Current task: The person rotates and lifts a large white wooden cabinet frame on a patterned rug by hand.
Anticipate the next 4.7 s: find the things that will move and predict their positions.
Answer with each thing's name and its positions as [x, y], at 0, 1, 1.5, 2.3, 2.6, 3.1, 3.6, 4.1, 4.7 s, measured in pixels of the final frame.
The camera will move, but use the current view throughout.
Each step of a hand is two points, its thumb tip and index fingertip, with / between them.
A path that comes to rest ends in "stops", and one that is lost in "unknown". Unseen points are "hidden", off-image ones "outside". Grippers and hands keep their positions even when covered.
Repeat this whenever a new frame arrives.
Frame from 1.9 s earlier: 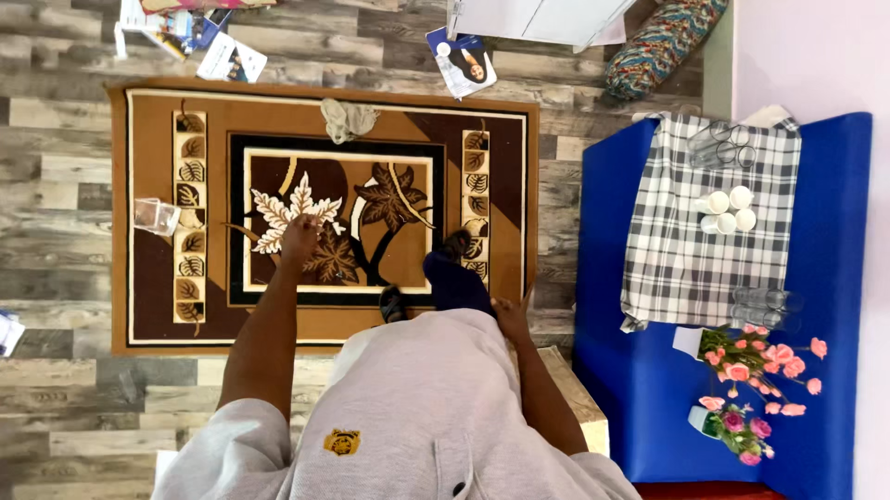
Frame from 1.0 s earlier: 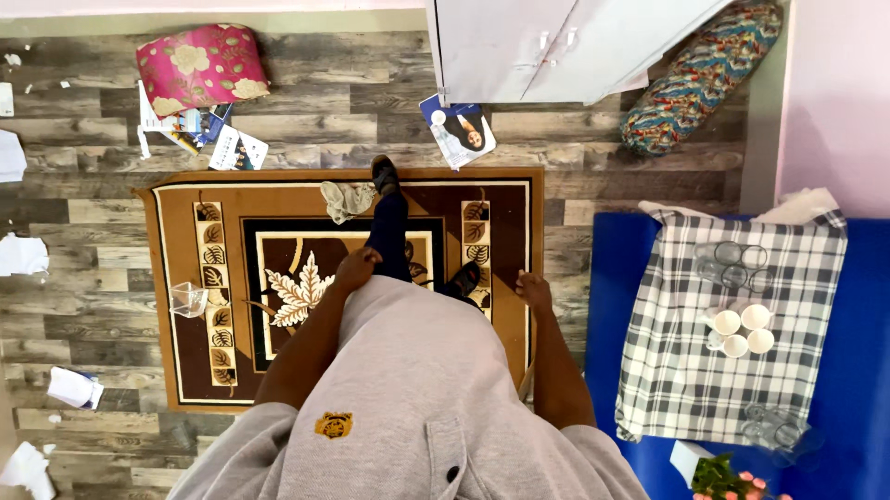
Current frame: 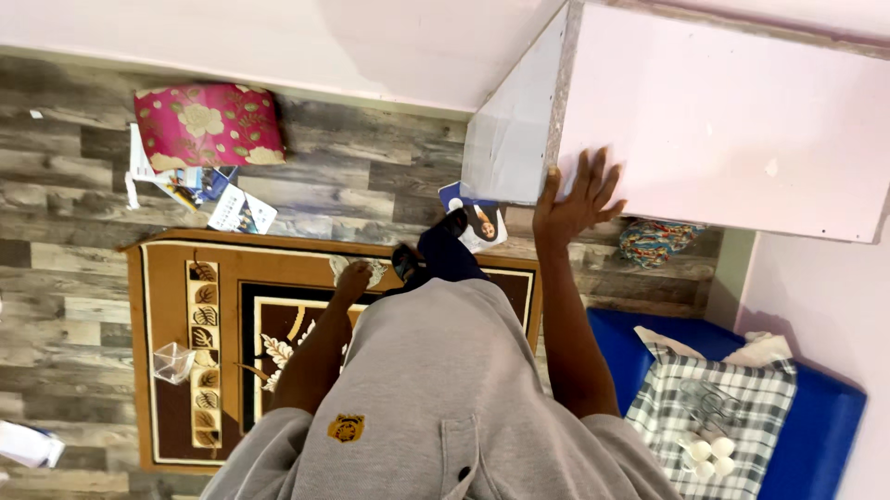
large white wooden cabinet: [709, 122] [636, 132] [630, 120] [642, 134] [618, 134] [644, 134] [665, 109] [655, 100] [651, 106]
left hand: [375, 264]/[373, 266] [569, 12]/outside [560, 24]/outside [549, 34]/[562, 4] [541, 36]/[553, 17] [562, 17]/[564, 11] outside outside [566, 1]/[554, 14]
right hand: [560, 168]/[598, 153] [559, 161]/[577, 154] [548, 188]/[557, 207] [559, 174]/[588, 207] [562, 178]/[584, 209] [560, 186]/[583, 209] [573, 185]/[606, 196] [565, 181]/[600, 188] [566, 202]/[577, 204]

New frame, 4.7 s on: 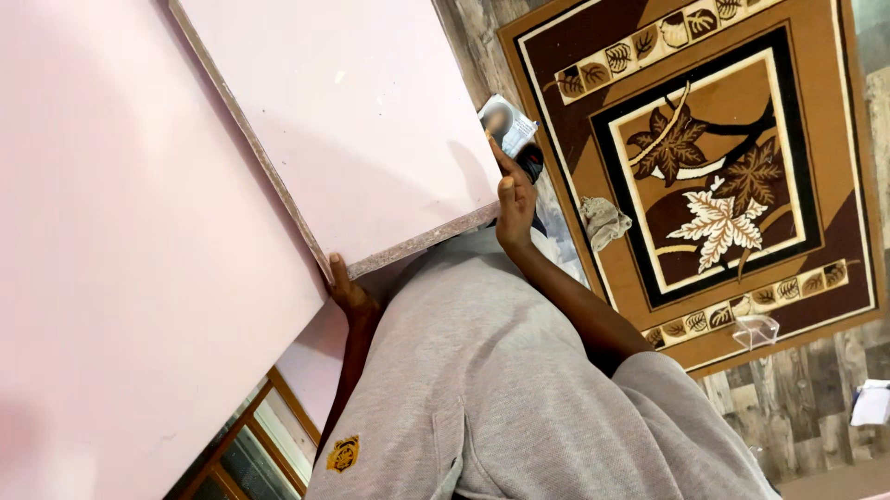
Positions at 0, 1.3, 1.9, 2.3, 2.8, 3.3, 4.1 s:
large white wooden cabinet: [334, 97] [422, 7] [412, 26] [414, 27] [423, 31] [452, 47] [425, 86]
left hand: [331, 255]/[337, 245] [444, 216]/[455, 212] [447, 206]/[458, 217] [451, 203]/[456, 204] [453, 198]/[461, 206] [450, 168]/[424, 179] [429, 197]/[390, 203]
right hand: [506, 179]/[493, 150] [588, 42]/[589, 11] [583, 44]/[581, 12] [591, 37]/[583, 15] [596, 36]/[582, 13] [599, 43]/outside [574, 79]/[550, 25]

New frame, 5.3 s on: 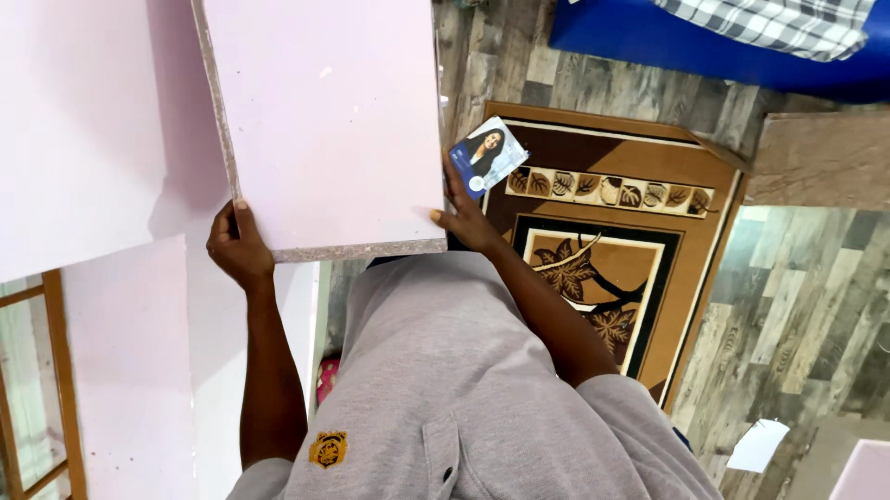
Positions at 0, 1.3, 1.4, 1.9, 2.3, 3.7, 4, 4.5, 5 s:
large white wooden cabinet: [331, 97] [333, 35] [333, 35] [333, 35] [333, 35] [343, 38] [349, 46] [353, 58] [329, 61]
left hand: [238, 200]/[241, 200] [463, 148]/[395, 125] [468, 150]/[395, 125] [479, 47]/[387, 22] outside outside outside outside outside
right hand: [428, 216]/[446, 153] [564, 173]/[558, 170] [581, 150]/[574, 146] [593, 63]/[586, 66] outside outside outside outside outside

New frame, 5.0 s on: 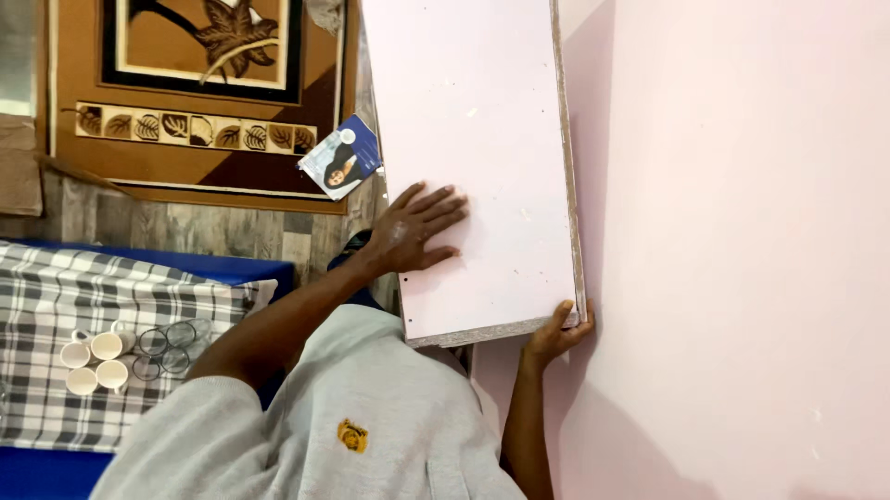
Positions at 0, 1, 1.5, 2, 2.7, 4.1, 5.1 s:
large white wooden cabinet: [473, 139] [473, 144] [482, 124] [460, 27] outside outside outside
left hand: [457, 256]/[464, 212] [442, 353]/[412, 295] [438, 317]/[420, 275] [410, 208]/[391, 175] [380, 108]/[373, 88] outside outside
right hand: [570, 305]/[585, 306] [584, 293]/[572, 279] [572, 298]/[590, 288] [588, 205]/[564, 197] [568, 158]/[568, 131] [388, 50]/[413, 19] [226, 82]/[249, 72]

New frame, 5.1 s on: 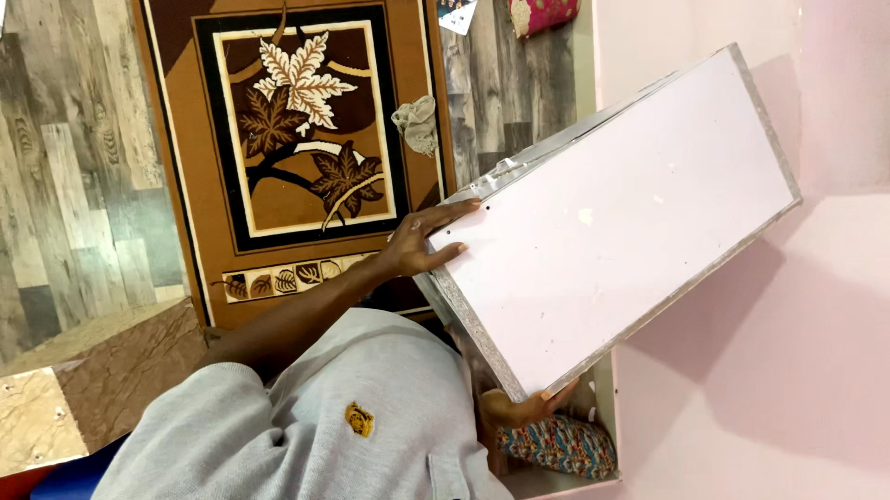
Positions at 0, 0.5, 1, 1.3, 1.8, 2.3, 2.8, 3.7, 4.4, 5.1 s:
large white wooden cabinet: [619, 215] [572, 238] [567, 265] [556, 267] [552, 268] [558, 268] [564, 270] [540, 251] [557, 239] [566, 220]
left hand: [462, 249]/[475, 205] [405, 278]/[411, 236] [397, 275]/[402, 244] [390, 275]/[398, 245] [387, 273]/[399, 244] [390, 275]/[401, 245] [389, 274]/[400, 248] [369, 282]/[409, 236] [418, 229]/[455, 237] [564, 158]/[601, 171]
right hand: [535, 378]/[556, 371] [474, 398]/[495, 395] [484, 403]/[501, 387] [479, 400]/[470, 388] [479, 405]/[478, 392] [468, 395]/[499, 393] [454, 381]/[500, 396] [419, 273]/[466, 288] [416, 266]/[459, 283] [524, 177]/[539, 208]

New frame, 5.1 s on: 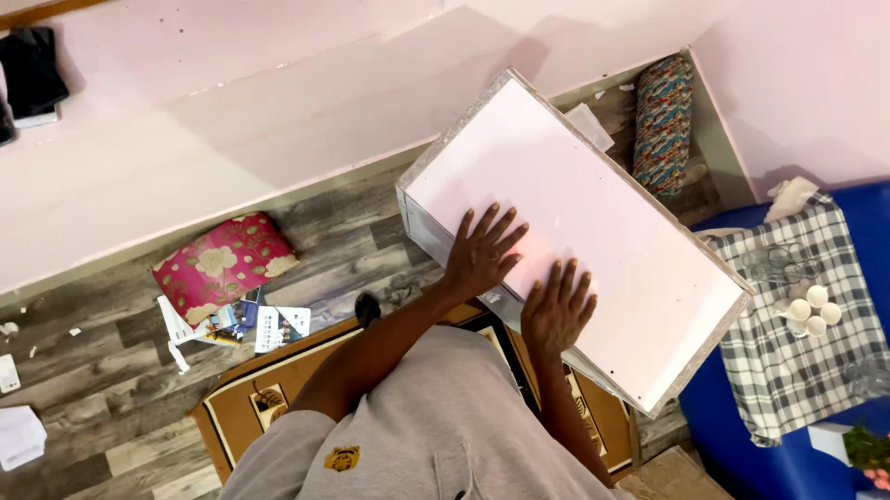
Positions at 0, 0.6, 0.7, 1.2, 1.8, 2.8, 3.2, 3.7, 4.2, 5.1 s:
large white wooden cabinet: [573, 243] [577, 220] [578, 223] [576, 233] [559, 207] [569, 225] [568, 224] [579, 236] [614, 261] [654, 357]
left hand: [517, 257]/[523, 224] [496, 259]/[518, 215] [489, 247]/[515, 206] [515, 147]/[539, 107] [513, 117]/[542, 92] [525, 91]/[533, 87] [506, 82]/[525, 85] [513, 77]/[539, 91] [564, 95]/[574, 117] [540, 286]/[564, 287]
right hand: [536, 284]/[557, 262] [541, 274]/[557, 263] [544, 273]/[560, 264] [532, 274]/[555, 275] [410, 164]/[443, 189] [413, 161]/[430, 206] [412, 175]/[422, 214] [404, 185]/[415, 219] [436, 226]/[451, 252] [539, 461]/[559, 457]

